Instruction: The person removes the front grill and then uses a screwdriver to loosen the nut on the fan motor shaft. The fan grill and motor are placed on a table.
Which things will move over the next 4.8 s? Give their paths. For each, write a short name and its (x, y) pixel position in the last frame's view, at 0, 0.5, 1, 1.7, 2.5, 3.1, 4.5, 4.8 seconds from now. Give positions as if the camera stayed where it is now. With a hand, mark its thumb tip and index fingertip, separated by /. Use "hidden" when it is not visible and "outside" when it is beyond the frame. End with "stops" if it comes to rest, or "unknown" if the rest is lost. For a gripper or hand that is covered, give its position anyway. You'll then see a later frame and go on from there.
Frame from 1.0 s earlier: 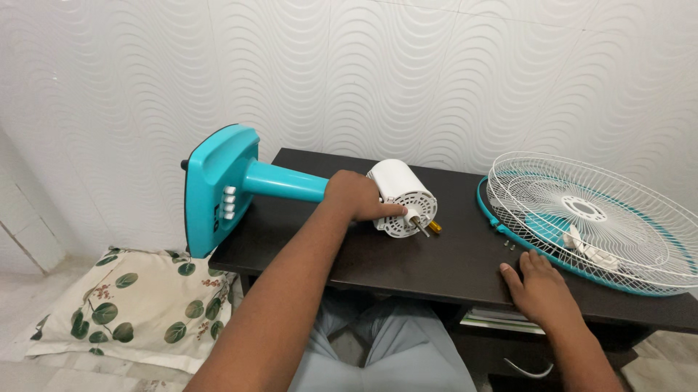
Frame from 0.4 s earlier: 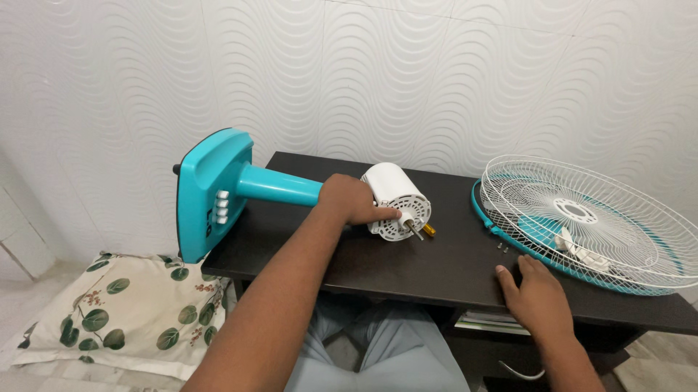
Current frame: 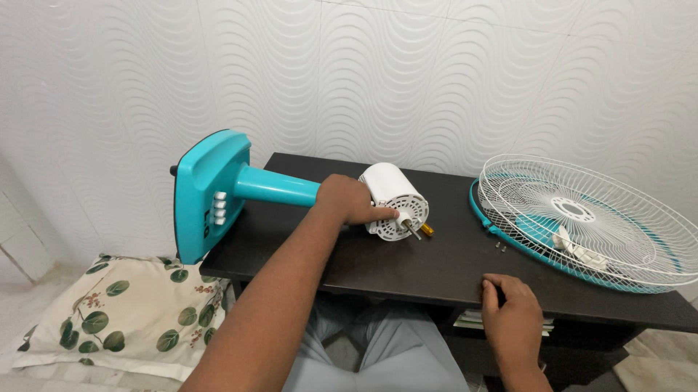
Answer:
teal table fan body with white motor: (290, 191) (290, 191) (283, 197) (275, 203) (271, 209) stops
yellow-handled screwdriver: (425, 229) (425, 229) (425, 229) (440, 240) (404, 246) (396, 243) stops
left hand: (397, 220)/(354, 210) (395, 220)/(353, 210) (383, 215)/(345, 208) (380, 212)/(346, 208) stops
right hand: (487, 282)/(488, 278) (439, 259)/(446, 246) (425, 236)/(439, 217) (464, 244)/(446, 241) (406, 250)/(402, 248) (404, 246)/(402, 255) (394, 248)/(398, 247) (393, 249)/(399, 241)

